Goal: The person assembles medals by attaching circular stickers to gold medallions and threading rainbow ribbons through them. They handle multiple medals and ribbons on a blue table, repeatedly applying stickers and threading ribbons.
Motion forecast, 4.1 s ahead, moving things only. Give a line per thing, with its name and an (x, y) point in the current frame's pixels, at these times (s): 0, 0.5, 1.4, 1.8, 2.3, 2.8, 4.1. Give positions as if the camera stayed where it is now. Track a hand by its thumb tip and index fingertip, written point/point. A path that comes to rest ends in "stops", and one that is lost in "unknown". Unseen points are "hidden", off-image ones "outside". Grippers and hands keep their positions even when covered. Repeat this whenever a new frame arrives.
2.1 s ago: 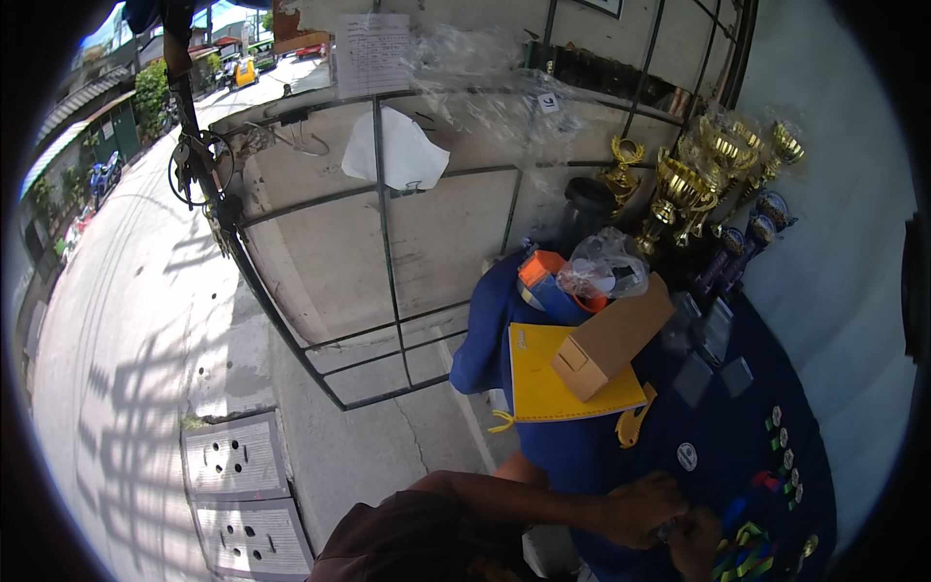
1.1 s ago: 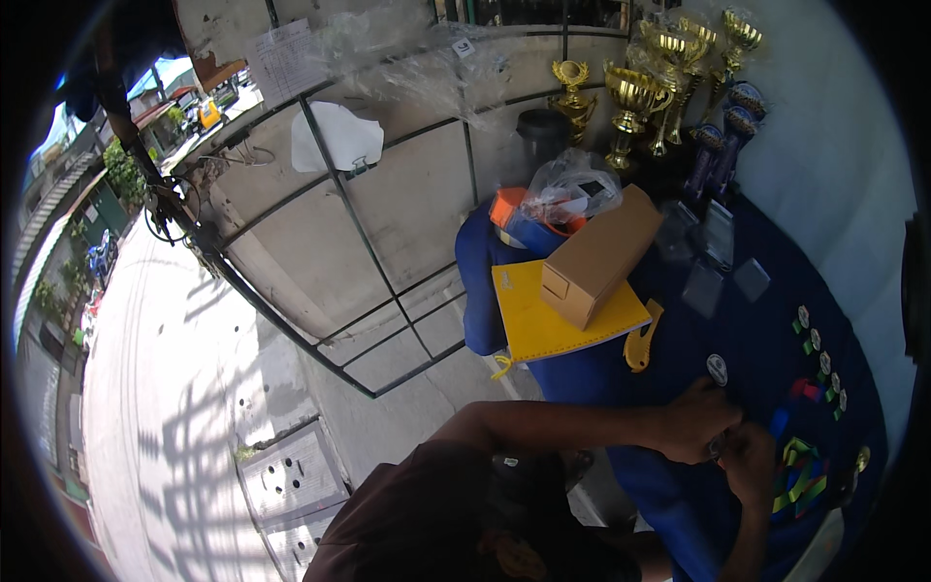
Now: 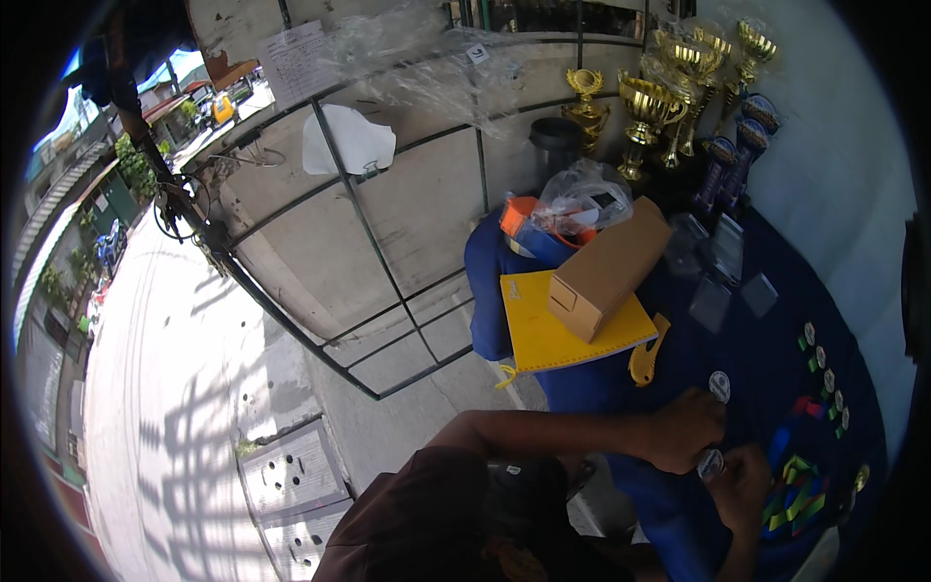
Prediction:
gold medal with rainbow ribbon: (711, 466) (727, 459) (754, 438) (750, 439) (756, 441) (741, 441) (754, 445)
round white CHAMPIONS sticker: (710, 466) (727, 459) (753, 439) (749, 440) (756, 443) (741, 442) (754, 445)
left hand: (696, 455)/(704, 445) (713, 456)/(721, 446) (749, 436)/(747, 425) (744, 434)/(742, 431) (722, 401)/(724, 405) (723, 470)/(753, 429) (741, 461)/(763, 436)
right hand: (713, 469)/(727, 466) (726, 462)/(736, 450) (754, 443)/(761, 424) (758, 441)/(758, 426) (765, 443)/(766, 425) (747, 448)/(749, 427) (764, 445)/(761, 436)

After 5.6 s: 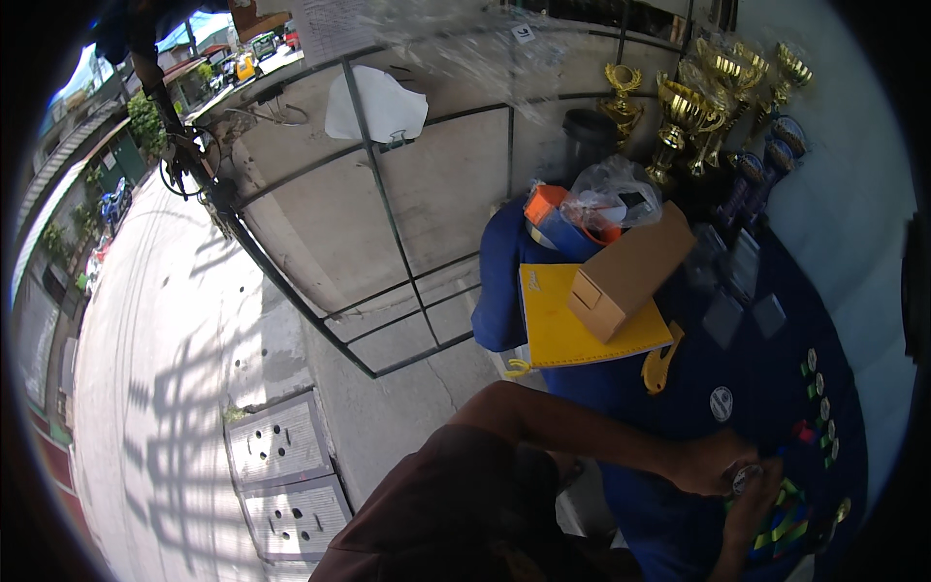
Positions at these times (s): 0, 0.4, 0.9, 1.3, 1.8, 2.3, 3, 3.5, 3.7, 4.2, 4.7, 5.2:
gold medal with rainbow ribbon: (743, 477) (752, 461) (730, 482) (750, 490) (740, 496) (737, 489) (755, 478) (747, 467) (744, 471) (737, 472) (730, 473) (733, 455)
round white CHAMPIONS sticker: (743, 477) (752, 461) (730, 482) (750, 490) (740, 496) (736, 489) (755, 478) (746, 468) (743, 472) (736, 471) (728, 473) (732, 456)
white sticker backing paper: hidden hidden hidden (725, 278) (619, 190) hidden hidden hidden hidden hidden hidden hidden
left hand: (730, 493)/(746, 471) (745, 459)/(747, 455) (748, 462)/(732, 469) (715, 296)/(741, 284) (606, 201)/(605, 202) (696, 399)/(715, 359) (752, 475)/(761, 458) (737, 473)/(746, 466) (733, 480)/(741, 472) (720, 486)/(738, 470) (715, 484)/(726, 472) (726, 449)/(722, 455)
right hand: (757, 468)/(752, 467) (750, 463)/(767, 442) (739, 468)/(740, 465) (757, 478)/(760, 472) (744, 480)/(746, 478) (740, 472)/(744, 463) (753, 487)/(772, 458) (743, 491)/(756, 479) (744, 487)/(758, 474) (724, 482)/(754, 466) (743, 468)/(736, 456) (729, 464)/(758, 443)

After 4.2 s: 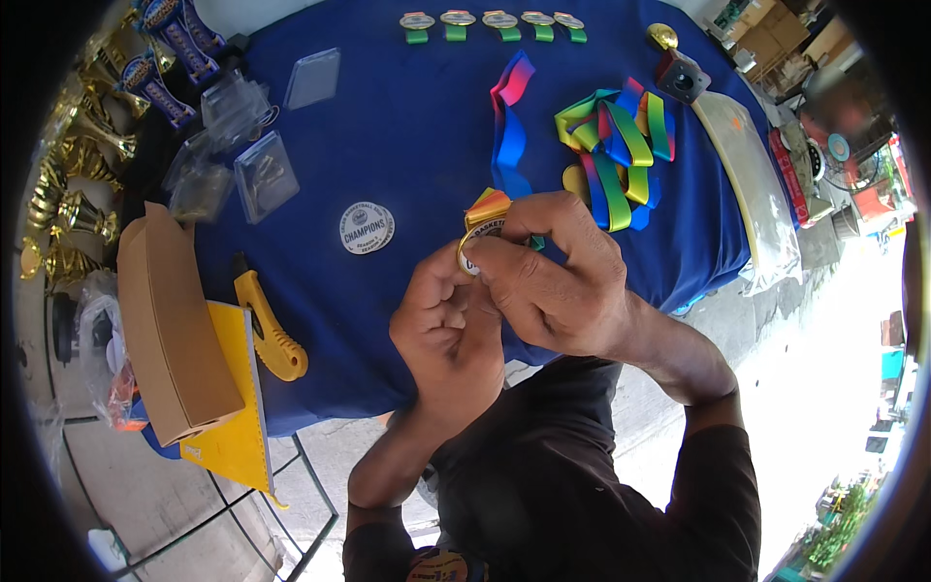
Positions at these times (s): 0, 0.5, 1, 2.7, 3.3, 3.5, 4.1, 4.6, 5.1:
gold medal with rainbow ribbon: (484, 247) (482, 257) (449, 249) (477, 348) (365, 375) (361, 414) (398, 401) (472, 522) (365, 477)
round white CHAMPIONS sticker: (483, 249) (479, 261) (451, 250) (468, 342) (353, 348) (350, 364) (393, 307) (472, 522) hidden
left hand: (496, 281)/(484, 240) (489, 287)/(476, 263) (430, 266)/(443, 262) (492, 318)/(493, 315) (401, 331)/(375, 332) (377, 343)/(360, 344) (399, 289)/(384, 288) unknown
right hand: (493, 269)/(486, 222) (484, 231)/(456, 237) (463, 259)/(450, 194) (530, 304)/(450, 192) (836, 143)/(804, 106) unknown

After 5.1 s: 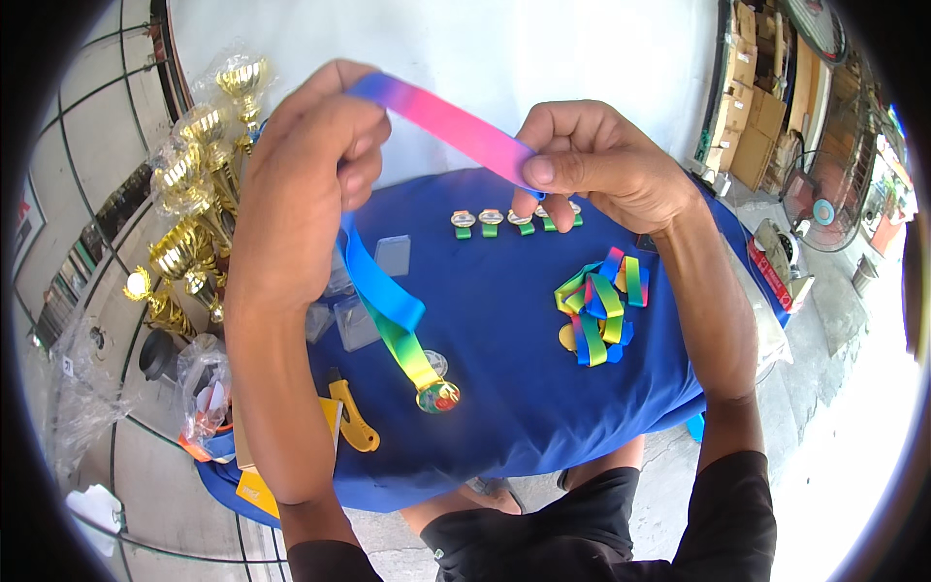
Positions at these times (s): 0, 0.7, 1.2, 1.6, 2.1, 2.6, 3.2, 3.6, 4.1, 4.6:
gold medal with rainbow ribbon: (438, 396) (505, 355) (546, 337) (488, 270) (555, 337) (431, 297) (523, 329) (533, 328) (544, 325) (563, 311)
left hand: (380, 98)/(397, 108) (519, 171)/(510, 167) (561, 257)/(556, 254) (512, 242)/(495, 259) (456, 52)/(474, 59) (410, 7)/(455, 19) (392, 37)/(470, 40) (412, 35)/(506, 65) (399, 36)/(467, 67) (434, 170)/(450, 152)
right hand: (528, 179)/(515, 178) outside outside outside (668, 41)/(657, 38) (487, 253)/(476, 244) (498, 287)/(515, 287) (510, 291)/(524, 287) (511, 304)/(517, 290) (509, 285)/(521, 247)

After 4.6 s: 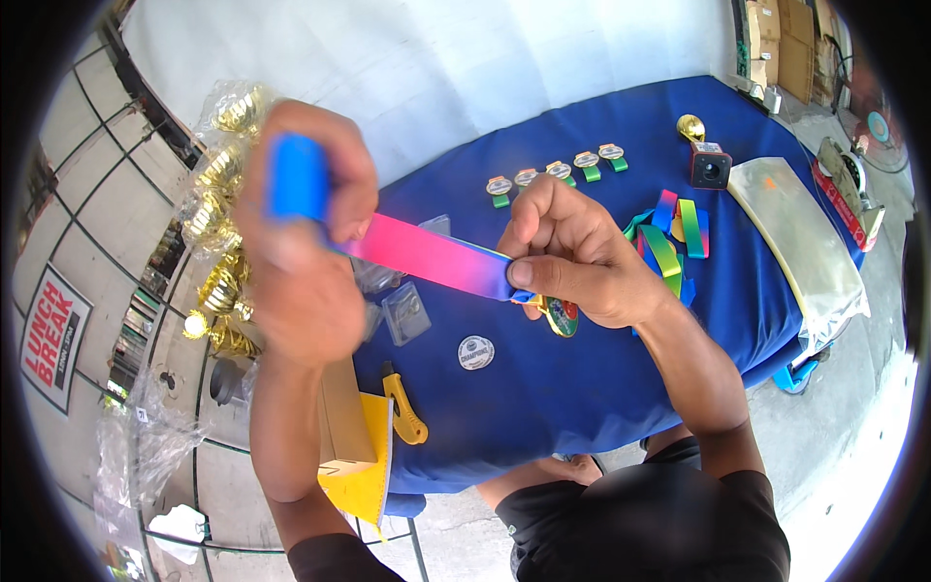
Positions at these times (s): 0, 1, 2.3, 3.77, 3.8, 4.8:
gold medal with rainbow ribbon: (561, 314) (570, 323) (539, 307) (572, 300) (573, 300) (597, 325)
left hand: (315, 218)/(363, 169) (400, 253)/(409, 239) (534, 201)/(554, 181) (540, 236)/(540, 171) (540, 225)/(526, 171) (554, 312)/(561, 244)
right hand: (515, 276)/(519, 231) (528, 287)/(516, 230) (540, 210)/(531, 209) (559, 241)/(564, 239) (560, 241)/(565, 238) (560, 300)/(525, 274)

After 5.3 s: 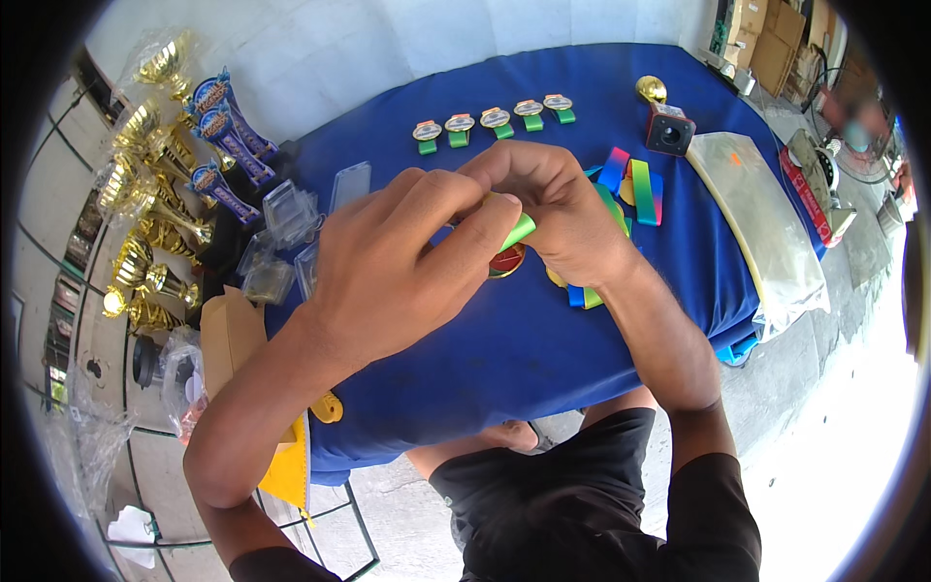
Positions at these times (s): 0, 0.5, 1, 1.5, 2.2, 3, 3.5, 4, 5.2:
gold medal with rainbow ribbon: (503, 258) (487, 173) (519, 196) (554, 210) (476, 167) (448, 166) (450, 162) (427, 160) (427, 160)
round white CHAMPIONS sticker: hidden hidden hidden hidden (487, 164) (454, 168) (445, 165) (426, 159) (426, 159)
bunch of rainbow ribbons with gold medals: (623, 204) (623, 204) (623, 204) (623, 204) (623, 204) (623, 204) (623, 204) (623, 204) (623, 232)
left hand: (474, 235)/(501, 208) (503, 225)/(472, 197) (505, 200)/(501, 179) (547, 257)/(547, 227) (484, 206)/(485, 200) (462, 200)/(460, 193) (460, 202)/(457, 195) (230, 238)/(261, 179) (290, 177)/(342, 109)
right hand: (479, 219)/(467, 197) (513, 164)/(500, 117) (523, 156)/(517, 159) (547, 88)/(567, 180) (463, 125)/(457, 137) (461, 157)/(451, 160) (465, 164)/(457, 161) (495, 207)/(467, 204) (607, 270)/(601, 234)

